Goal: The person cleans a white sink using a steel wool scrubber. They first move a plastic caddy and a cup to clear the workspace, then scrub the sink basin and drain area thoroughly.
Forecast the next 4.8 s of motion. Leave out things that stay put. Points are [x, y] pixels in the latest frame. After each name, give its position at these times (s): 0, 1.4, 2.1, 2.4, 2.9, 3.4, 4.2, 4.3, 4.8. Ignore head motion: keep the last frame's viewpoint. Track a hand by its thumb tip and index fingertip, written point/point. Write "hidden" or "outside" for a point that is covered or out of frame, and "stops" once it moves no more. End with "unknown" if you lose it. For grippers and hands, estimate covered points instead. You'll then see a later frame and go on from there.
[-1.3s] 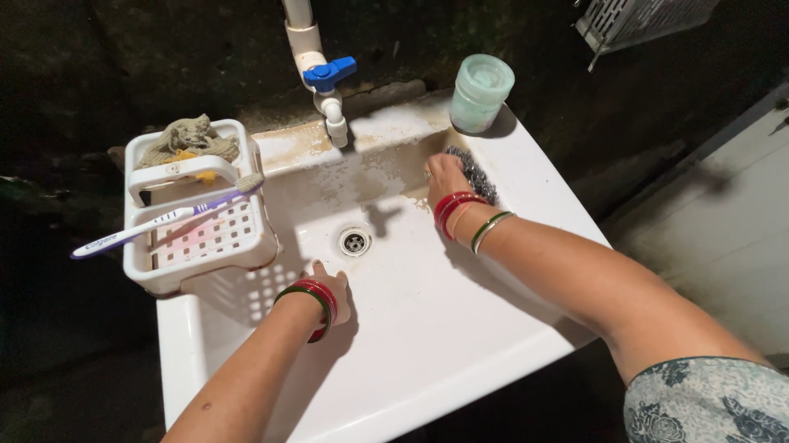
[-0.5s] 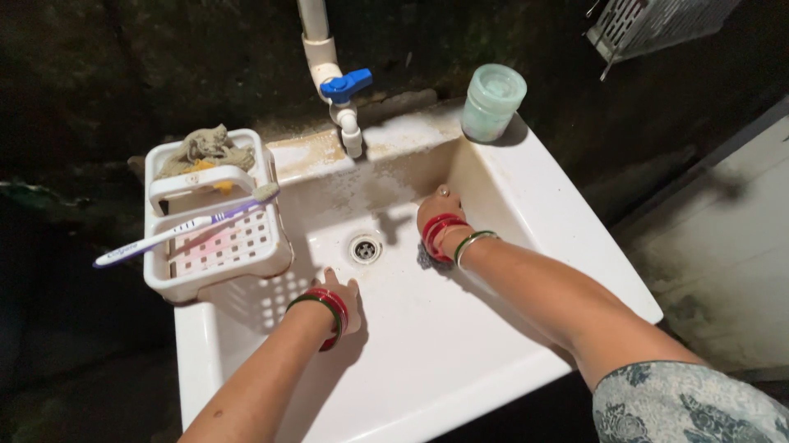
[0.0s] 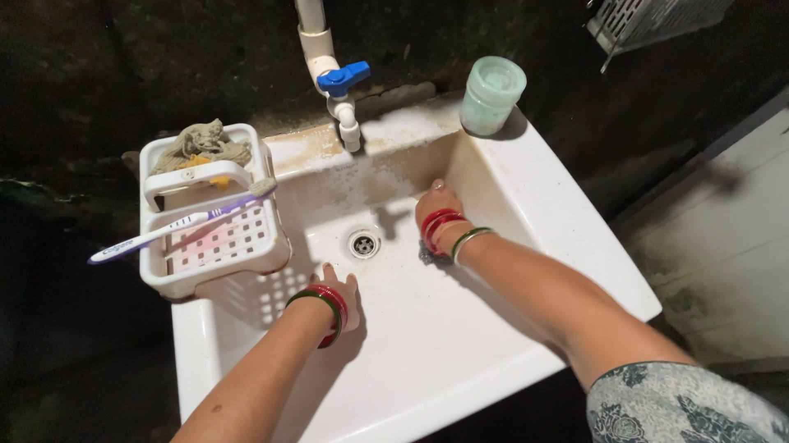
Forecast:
steel wool scrubber: [428, 252] [431, 255] [454, 282] hidden hidden hidden hidden [391, 228] [383, 227]
right hand: [425, 213]/[432, 199] [434, 216]/[439, 198] [426, 238]/[425, 217] [430, 251]/[418, 213] [436, 272]/[416, 222] [408, 262]/[404, 238] [413, 274]/[391, 253] [409, 253]/[393, 239] [392, 249]/[380, 247]

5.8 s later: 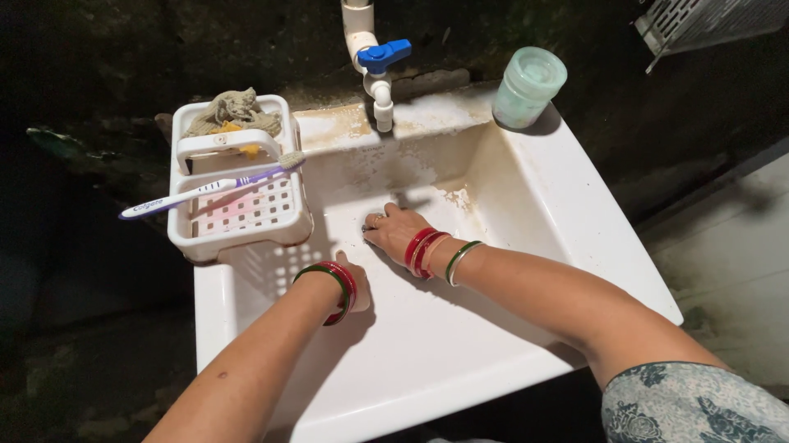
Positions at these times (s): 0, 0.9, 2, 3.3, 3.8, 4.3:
steel wool scrubber: [374, 224] [390, 196] [404, 206] hidden [466, 287] [453, 257]
right hand: [386, 241]/[371, 238] [395, 216]/[372, 206] [411, 240]/[397, 225] [431, 278]/[399, 235] [460, 262]/[460, 218] [451, 203]/[462, 200]

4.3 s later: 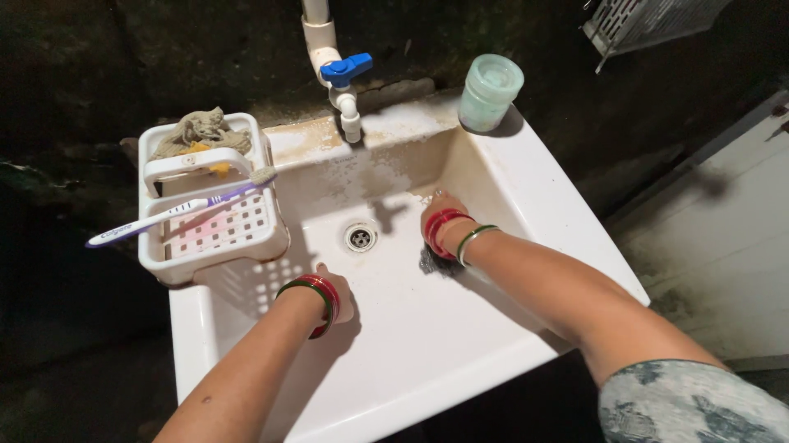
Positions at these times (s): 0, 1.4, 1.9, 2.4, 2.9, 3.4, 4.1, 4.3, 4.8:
steel wool scrubber: [435, 261] hidden [487, 201] [508, 174] [471, 161] [479, 163] [482, 184] [479, 193] [549, 243]
left hand: [306, 313]/[311, 310] [317, 311]/[318, 304] [329, 306]/[326, 301] [358, 302]/[353, 303] stops
right hand: [428, 208]/[440, 204] [446, 265]/[429, 243] [456, 225]/[456, 218] [478, 206]/[477, 199] [491, 174]/[466, 152] [496, 174]/[476, 149] [501, 195]/[478, 172] [495, 202]/[471, 187] [523, 293]/[515, 279]

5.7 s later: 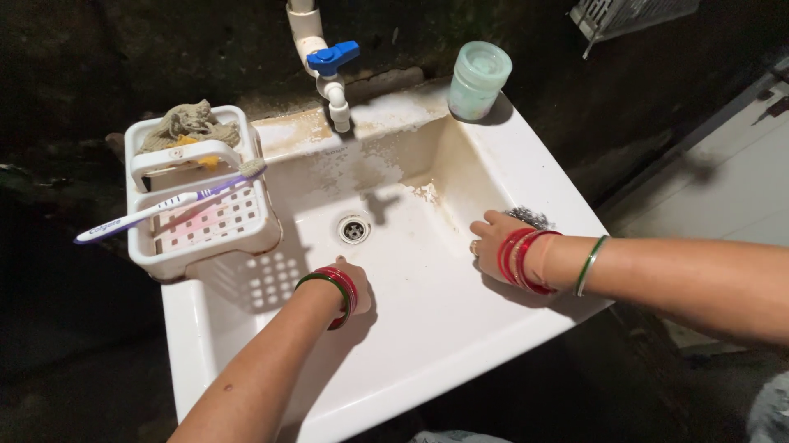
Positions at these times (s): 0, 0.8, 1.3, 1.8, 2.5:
steel wool scrubber: [526, 219] [506, 231] [444, 252] [388, 271] [415, 215]
left hand: [354, 296]/[350, 299] [353, 299]/[351, 302] [353, 302]/[351, 304] [350, 300]/[349, 302] [322, 305]/[319, 306]
right hand: [517, 274]/[513, 264] [504, 280]/[487, 257] [449, 240]/[436, 205] [408, 298]/[378, 276] [439, 237]/[413, 217]

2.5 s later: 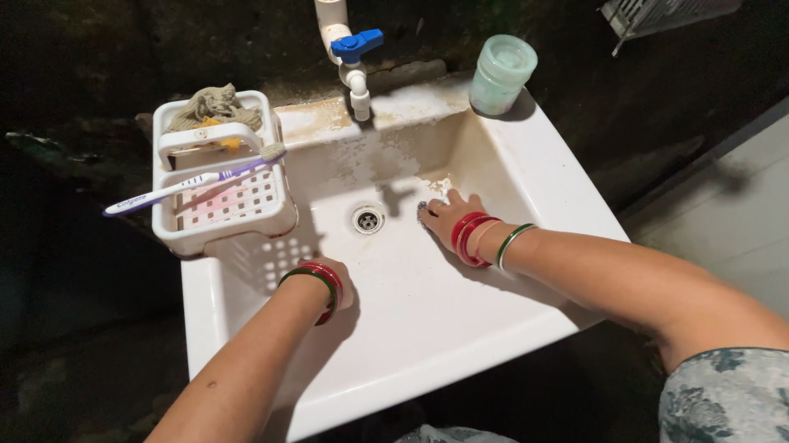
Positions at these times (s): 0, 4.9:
steel wool scrubber: [425, 212] [373, 193]
right hand: [448, 234]/[423, 214] [374, 208]/[371, 197]

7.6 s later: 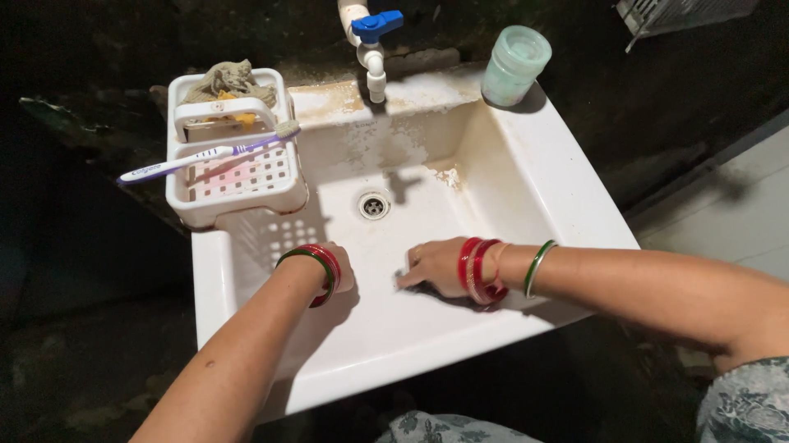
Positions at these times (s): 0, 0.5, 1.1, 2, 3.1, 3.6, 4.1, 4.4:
steel wool scrubber: [417, 284] [434, 304] [445, 311] [399, 271] [389, 192] [369, 200] [393, 197] [373, 203]
right hand: [434, 278]/[395, 288] [440, 302]/[408, 310] [465, 309]/[418, 317] [413, 266]/[384, 270] [406, 208]/[382, 197] [382, 204]/[360, 197] [395, 221]/[383, 221] [378, 214]/[365, 209]

